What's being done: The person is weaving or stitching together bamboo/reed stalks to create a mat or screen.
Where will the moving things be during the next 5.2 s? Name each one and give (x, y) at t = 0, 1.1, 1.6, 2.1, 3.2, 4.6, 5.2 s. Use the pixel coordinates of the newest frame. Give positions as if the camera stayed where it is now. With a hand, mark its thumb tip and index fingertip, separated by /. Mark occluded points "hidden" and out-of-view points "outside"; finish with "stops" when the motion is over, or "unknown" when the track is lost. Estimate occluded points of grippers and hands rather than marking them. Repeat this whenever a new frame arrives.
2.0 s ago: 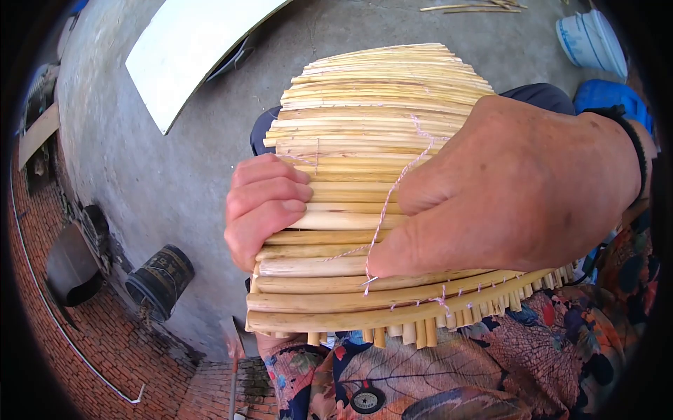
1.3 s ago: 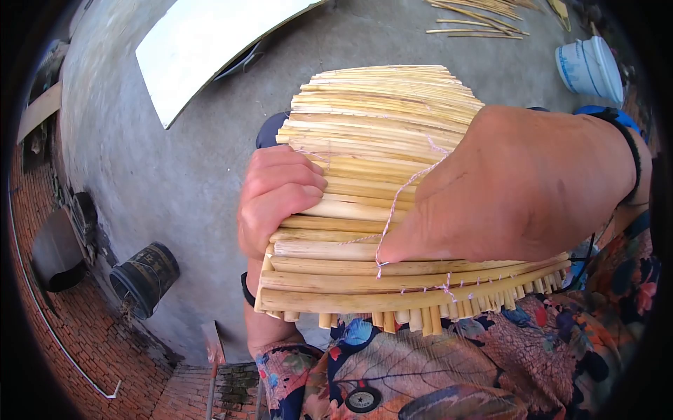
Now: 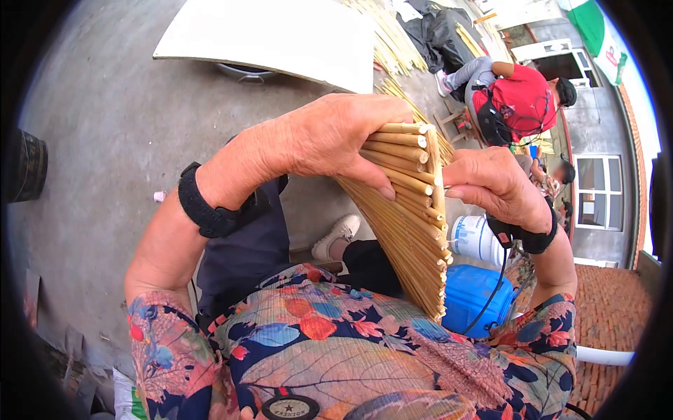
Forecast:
stitched reed stalk mat: (410, 215) (409, 217) (406, 217) (407, 218) (413, 209) (506, 232) (460, 197)
needle with pink-white string: (447, 187) hidden hidden hidden (384, 194) (467, 181) (502, 187)
left hand: (382, 190)/(404, 139) (384, 194)/(399, 144) (380, 193)/(395, 144) (379, 194)/(397, 145) (380, 184)/(393, 136) (485, 174)/(489, 142) (491, 129)/(486, 104)
right hand: (451, 195)/(436, 182) (455, 192)/(436, 181) (451, 192)/(428, 181) (444, 194)/(423, 184) (429, 185)/(426, 175) (541, 254)/(547, 238) (508, 166)/(515, 167)

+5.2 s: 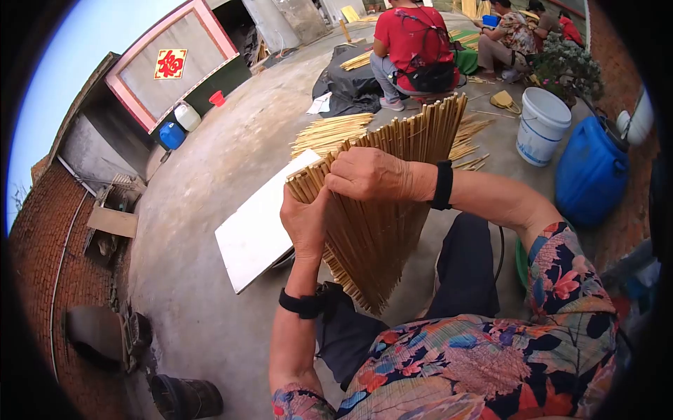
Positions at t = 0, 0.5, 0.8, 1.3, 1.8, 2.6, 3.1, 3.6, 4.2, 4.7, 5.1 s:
stitched reed stalk mat: (376, 215) (370, 215) (355, 183) (347, 208) (353, 200) (354, 178) (359, 172) (355, 180) (358, 204) (348, 206) (342, 203)
needle with pink-white string: (334, 212) (321, 204) (312, 198) (355, 169) (377, 195) (300, 204) (310, 200) (320, 196) (386, 205) (387, 199) (393, 181)
left hand: (325, 179)/(310, 175) (313, 184)/(299, 179) (298, 187)/(285, 185) (290, 190)/(276, 191) (305, 192)/(282, 193) (297, 206)/(248, 194) (299, 202)/(271, 204) (293, 207)/(266, 209) (288, 207)/(263, 211) (285, 213)/(257, 218) (290, 217)/(259, 217)
right hand: (342, 183)/(343, 179) (329, 190)/(334, 186) (347, 213)/(355, 205) (407, 111)/(401, 125) (422, 140)/(419, 142) (305, 208)/(309, 214) (299, 218)/(305, 223) (333, 204)/(335, 204) (455, 198)/(451, 205) (486, 166)/(486, 167) (505, 122)/(501, 122)

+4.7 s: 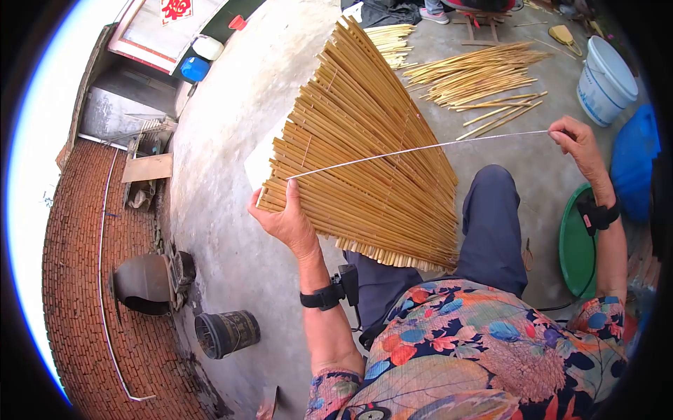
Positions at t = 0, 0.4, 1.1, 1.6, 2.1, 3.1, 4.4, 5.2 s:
stitched reed stalk mat: (368, 163) (358, 162) (354, 161) (352, 155) (347, 140) (356, 134) (348, 137) (348, 132)
needle with pink-white string: (421, 148) (430, 125) (434, 99) (358, 197) (296, 187) (318, 180) (319, 185) (317, 180)
left hand: (290, 178)/(261, 185) (295, 185)/(261, 186) (295, 186)/(262, 186) (305, 190)/(282, 181) (309, 192)/(281, 186) (306, 179)/(283, 175) (304, 182)/(280, 176) (311, 181)/(286, 175)
right hand: (550, 134)/(549, 135) (583, 87)/(577, 83) unknown

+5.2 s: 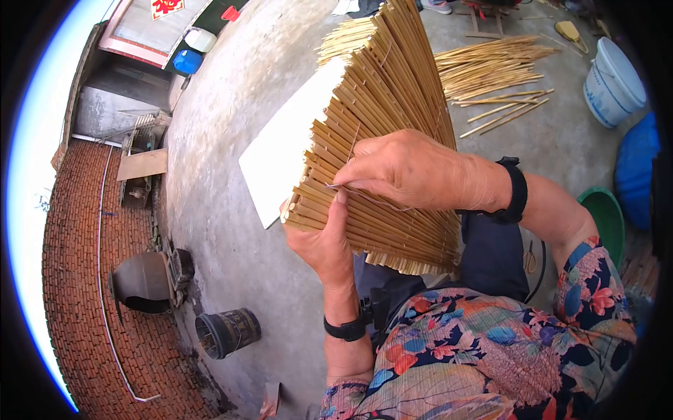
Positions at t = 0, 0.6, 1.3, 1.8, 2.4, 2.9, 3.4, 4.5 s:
stitched reed stalk mat: (381, 136) (474, 160) (518, 252) (500, 258) (490, 248) (481, 247) (465, 259) (433, 249)
needle with pink-white string: (352, 191) (461, 230) (525, 322) hidden hidden hidden hidden hidden
left hand: (340, 190)/(310, 183) (445, 215)/(413, 204) (494, 301)/(494, 293) (488, 325)/(495, 311) (476, 318)/(481, 301) (461, 317)/(467, 296) (446, 324)/(447, 311) (416, 326)/(408, 307)
right hand: (355, 187)/(341, 176) (481, 230)/(474, 219) (536, 328)/(534, 312) (544, 344)/(545, 329) (533, 327)/(532, 316) (520, 321)/(518, 310) (505, 327)/(503, 319) (467, 317)/(465, 304)

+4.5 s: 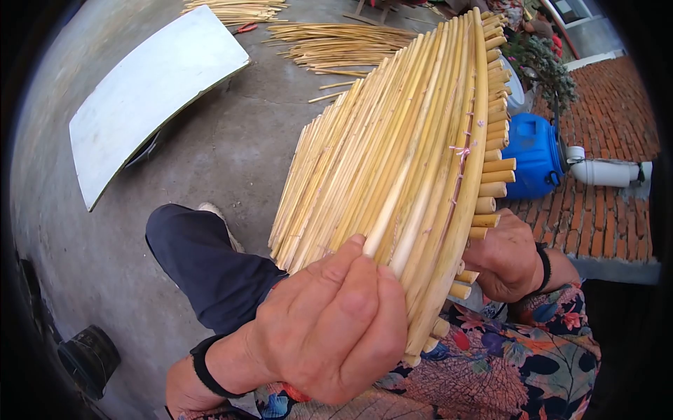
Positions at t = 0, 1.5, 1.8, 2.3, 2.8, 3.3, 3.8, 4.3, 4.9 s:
stitched reed stalk mat: (394, 173) (427, 179) (457, 162) (479, 157) (473, 144) (478, 140) (469, 135) (447, 134) (442, 140)
needle with pink-white string: hidden (429, 246) (424, 250) (445, 268) (434, 249) (434, 233) (438, 248) (428, 182) (432, 167)
left hand: (386, 309)/(370, 280) (423, 293)/(433, 262) (370, 254)/(374, 206) (400, 232)/(399, 192) (381, 223)/(390, 197) (398, 220)/(422, 186) (398, 230)/(419, 186) (414, 219)/(447, 192) (421, 206)/(449, 182)
right hand: (432, 274)/(435, 256) (480, 264)/(484, 237) (446, 267)/(465, 236) (457, 257)/(471, 236) (455, 246)/(455, 233) (460, 228)/(453, 220) (464, 234)/(451, 224) (474, 212)/(454, 218) (483, 196)/(456, 202)

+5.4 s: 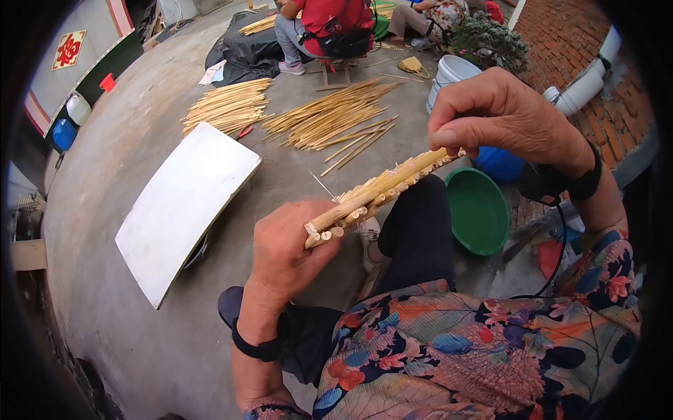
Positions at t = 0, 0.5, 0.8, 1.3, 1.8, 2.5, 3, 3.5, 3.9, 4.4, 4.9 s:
stitched reed stalk mat: (384, 187) (335, 294) (329, 294) (357, 300) (349, 322) (338, 317) (344, 311) (348, 329) (331, 350) (341, 348) (340, 370)
needle with pink-white string: (322, 185) (319, 298) (335, 315) (293, 277) (327, 162) (286, 312) (303, 287) (306, 338) (277, 334) (252, 341) (266, 417)
left hand: (338, 232)/(339, 209) (332, 317)/(325, 300) (341, 335)/(337, 319) (339, 335)/(333, 320) (290, 334)/(283, 316) (290, 332)/(248, 315) (306, 350)/(277, 333) (304, 358)/(270, 341) (298, 355)/(229, 337) (310, 362)/(269, 339) (325, 395)/(319, 385)
right hand: (438, 132)/(436, 133) (321, 302)/(352, 298) (338, 323)/(358, 312) (231, 140)/(237, 180) outside (290, 320)/(282, 312) (289, 249)/(298, 244) (312, 323)/(298, 317) (273, 333)/(277, 322) (206, 299)/(256, 316) (171, 355)/(237, 385)

